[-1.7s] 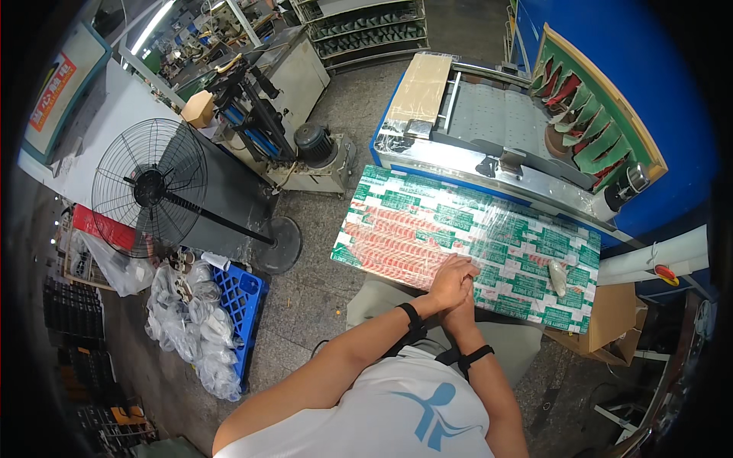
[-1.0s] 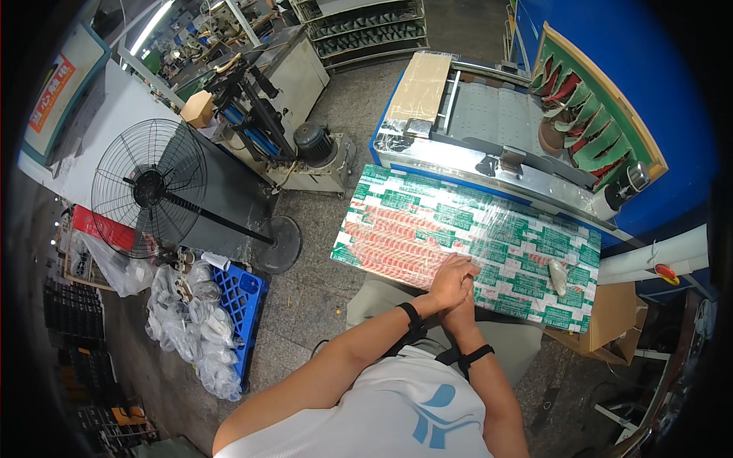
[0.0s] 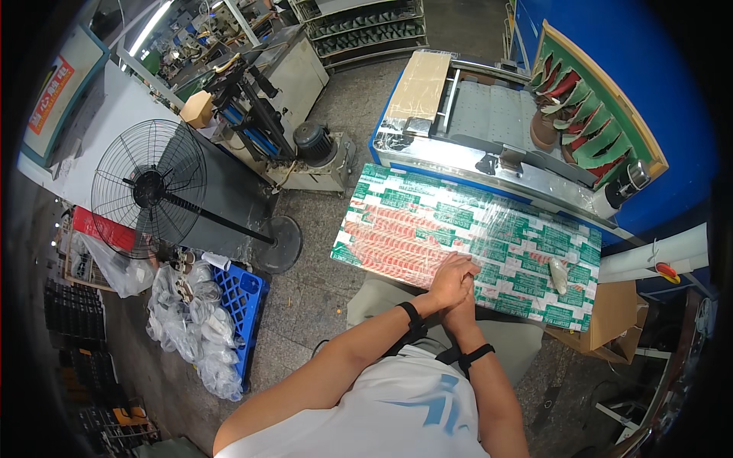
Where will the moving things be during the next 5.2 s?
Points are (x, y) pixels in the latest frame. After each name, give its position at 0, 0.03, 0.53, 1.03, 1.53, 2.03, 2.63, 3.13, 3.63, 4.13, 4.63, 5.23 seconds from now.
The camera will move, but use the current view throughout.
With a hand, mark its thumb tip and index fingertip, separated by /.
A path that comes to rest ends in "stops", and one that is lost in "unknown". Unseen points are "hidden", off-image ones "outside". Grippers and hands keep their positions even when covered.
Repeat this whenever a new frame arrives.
brown lace-up shoe on a green last: (545, 126) (545, 126) (545, 126) (545, 126) (522, 105) (516, 94) (467, 181) (432, 216) (429, 247) (415, 240) (400, 234) (468, 231)
left hand: (466, 276)/(475, 272) (467, 276)/(475, 271) (450, 267)/(462, 260) (407, 194)/(400, 176) (408, 203)/(400, 182) (408, 207)/(403, 184) (409, 198)/(401, 177) (450, 257)/(452, 245) (443, 281)/(448, 273) (453, 260)/(453, 255) (454, 261)/(442, 232) (449, 292)/(454, 289)
right hand: (439, 295)/(451, 271) (439, 295)/(451, 271) (437, 300)/(438, 280) (492, 246)/(496, 229) (537, 129)/(549, 129) (528, 113)/(533, 121) (450, 257)/(477, 243) (474, 264)/(489, 237) (470, 246)/(473, 235) (465, 247)/(470, 243) (524, 212)/(515, 212) (475, 256)/(486, 238)

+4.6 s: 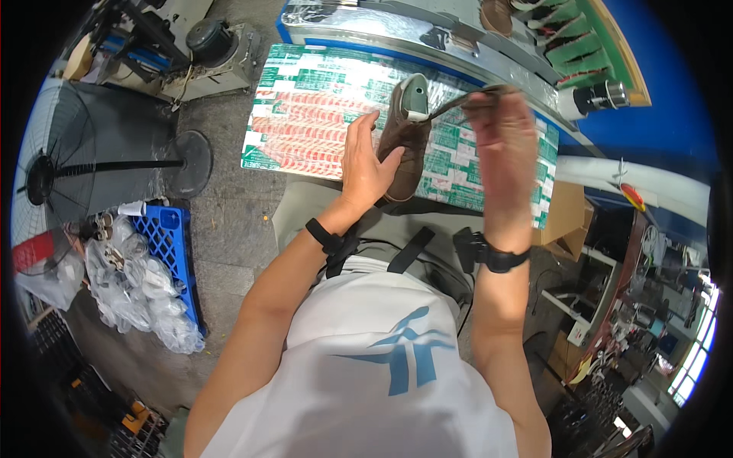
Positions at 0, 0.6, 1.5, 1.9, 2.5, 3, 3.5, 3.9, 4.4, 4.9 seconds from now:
lace hook tool with white wrapped handle: (517, 169) (517, 169) (517, 169) (517, 169) (517, 169) (517, 169) (511, 163) (504, 211) (433, 170) (416, 177)
left hand: (397, 149)/(381, 115) (395, 188)/(401, 184) (402, 134)/(408, 123) (400, 132)/(407, 123) (404, 132)/(405, 126) (383, 134)/(370, 141) (384, 42)/(345, 29) (395, 128)/(381, 106) (414, 89)/(408, 66) (416, 115)/(416, 78)
right hand: (512, 99)/(495, 97) (424, 144)/(436, 122) (426, 137)/(425, 130) (425, 136)/(427, 129) (427, 135)/(432, 129) (498, 122)/(495, 117) (497, 171)/(516, 154) (517, 193)/(509, 186) (421, 172)/(421, 148) (398, 183)/(418, 135)

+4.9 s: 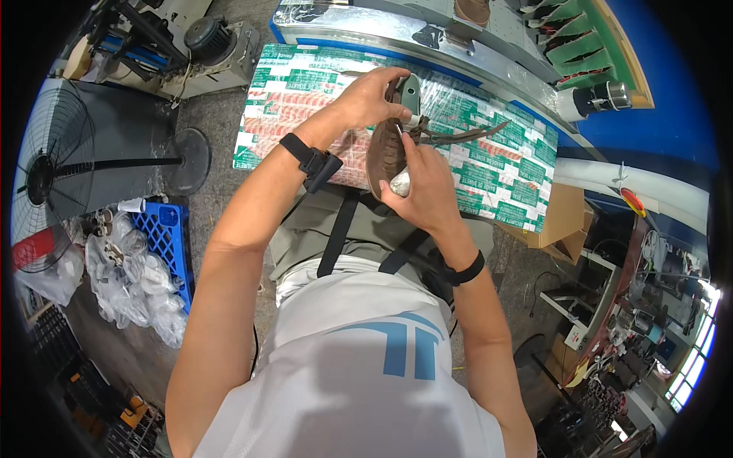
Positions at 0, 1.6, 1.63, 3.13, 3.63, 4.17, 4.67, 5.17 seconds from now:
brown lace-up shoe on a green last: (392, 137) (399, 141) (399, 141) (397, 141) (394, 140) (396, 133) (405, 134) (366, 83)
lace hook tool with white wrapped handle: (402, 180) (428, 177) (428, 177) (421, 199) (411, 200) (388, 182) (470, 170) (482, 160)
left hand: (407, 115)/(407, 76) (395, 97)/(387, 68) (401, 105)/(394, 72) (403, 117)/(390, 71) (409, 120)/(390, 72) (407, 121)/(387, 70) (422, 152)/(391, 96) (354, 77)/(347, 59)
right hand: (387, 185)/(407, 136) (410, 178)/(431, 140) (410, 178)/(431, 140) (408, 200)/(426, 159) (396, 199)/(418, 154) (374, 186)/(400, 145) (454, 165)/(481, 142) (474, 156)/(502, 137)

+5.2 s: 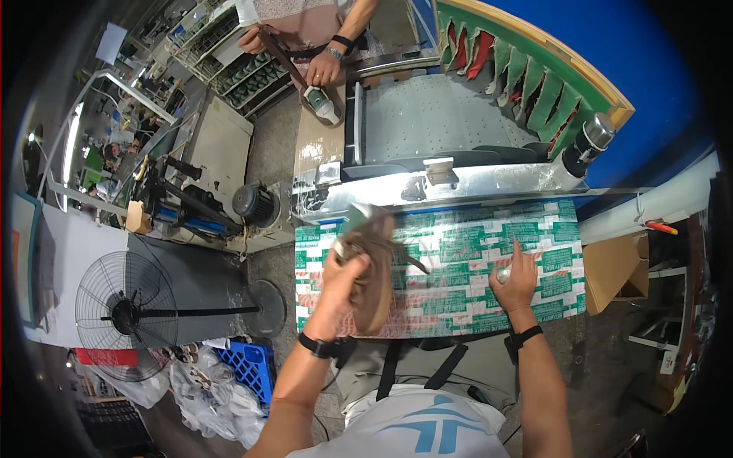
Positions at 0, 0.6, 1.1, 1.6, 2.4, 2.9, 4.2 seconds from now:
brown lace-up shoe on a green last: (370, 266) (322, 152) (322, 144) (322, 144) (322, 144) hidden hidden
brown lace-up shoe on a green last: (320, 101) (320, 101) (326, 100) (301, 108) (423, 265) (431, 260) (432, 268)
lace hook tool with white wrapped handle: (504, 274) (503, 278) (504, 280) (486, 273) (501, 266) (490, 262) (447, 324)
left hand: (364, 257)/(357, 238) (302, 144)/(307, 122) (328, 98)/(326, 101) (306, 121)/(304, 109) (378, 279)/(380, 260) (399, 284)/(382, 273) (412, 272)/(404, 259)
right hand: (498, 270)/(517, 241) (497, 274)/(516, 244) (498, 275)/(518, 245) (479, 269)/(501, 240) (488, 264)/(514, 239) (475, 267)/(488, 242) (432, 329)/(454, 290)

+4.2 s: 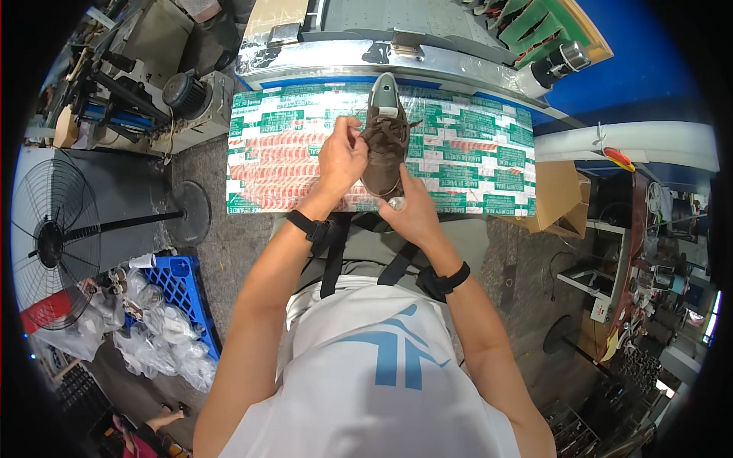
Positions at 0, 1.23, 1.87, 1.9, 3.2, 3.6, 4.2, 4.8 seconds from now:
brown lace-up shoe on a green last: (385, 137) (379, 158) (380, 160) (383, 159) (389, 154) (382, 154) stops
lace hook tool with white wrapped handle: (397, 202) (420, 170) (425, 174) (430, 175) (530, 141) (449, 175) (399, 196) (386, 189)
left hand: (363, 139)/(355, 125) (360, 171)/(365, 153) (370, 154)/(367, 147) (370, 154)/(369, 147) (291, 73)/(298, 70) (350, 126)/(319, 113) (356, 111)/(356, 101) (385, 130)/(382, 94)
right hand: (381, 205)/(406, 166) (407, 179)/(400, 145) (429, 150)/(400, 135) (437, 150)/(406, 135) (569, 135)/(529, 81) (435, 174)/(448, 149) (384, 195)/(398, 146) (376, 190)/(377, 147)

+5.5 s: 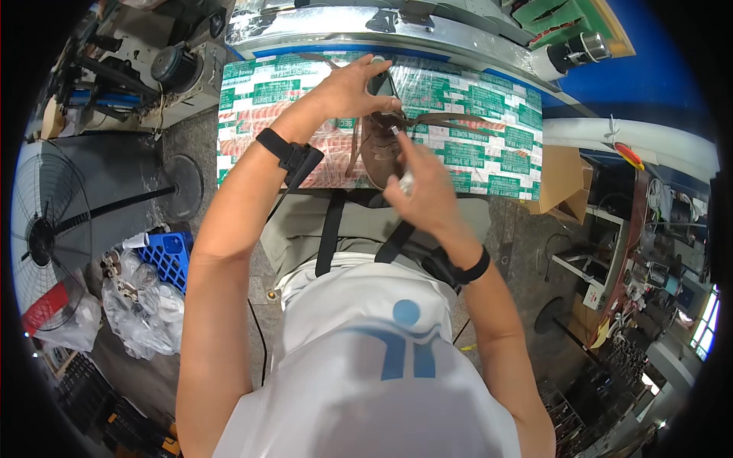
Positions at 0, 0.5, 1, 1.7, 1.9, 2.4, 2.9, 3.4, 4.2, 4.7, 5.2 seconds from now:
brown lace-up shoe on a green last: (383, 129) (383, 131) (383, 128) (383, 131) (382, 130) (381, 130) (383, 130) (383, 127) (385, 131) (385, 128) (366, 130)
lace hook tool with white wrapped handle: (407, 182) (436, 179) (416, 161) (437, 222) (439, 218) (412, 167) (418, 182) (392, 186) (416, 176) (450, 168) (455, 146)
left hand: (390, 109)/(387, 64) (411, 102)/(408, 99) (357, 70)/(343, 36) (380, 104)/(388, 73) (382, 103)/(388, 70) (382, 105)/(388, 72) (389, 105)/(393, 74) (389, 105)/(395, 75) (391, 103)/(396, 73) (385, 99)/(370, 60) (373, 128)/(357, 108)
right hand: (388, 185)/(399, 141) (423, 181)/(430, 145) (403, 160)/(412, 122) (427, 220)/(433, 172) (428, 220)/(429, 177) (400, 169)/(408, 129) (413, 180)/(423, 137) (384, 181)/(385, 132) (397, 184)/(394, 141) (431, 173)/(441, 130) (451, 141)/(475, 111)

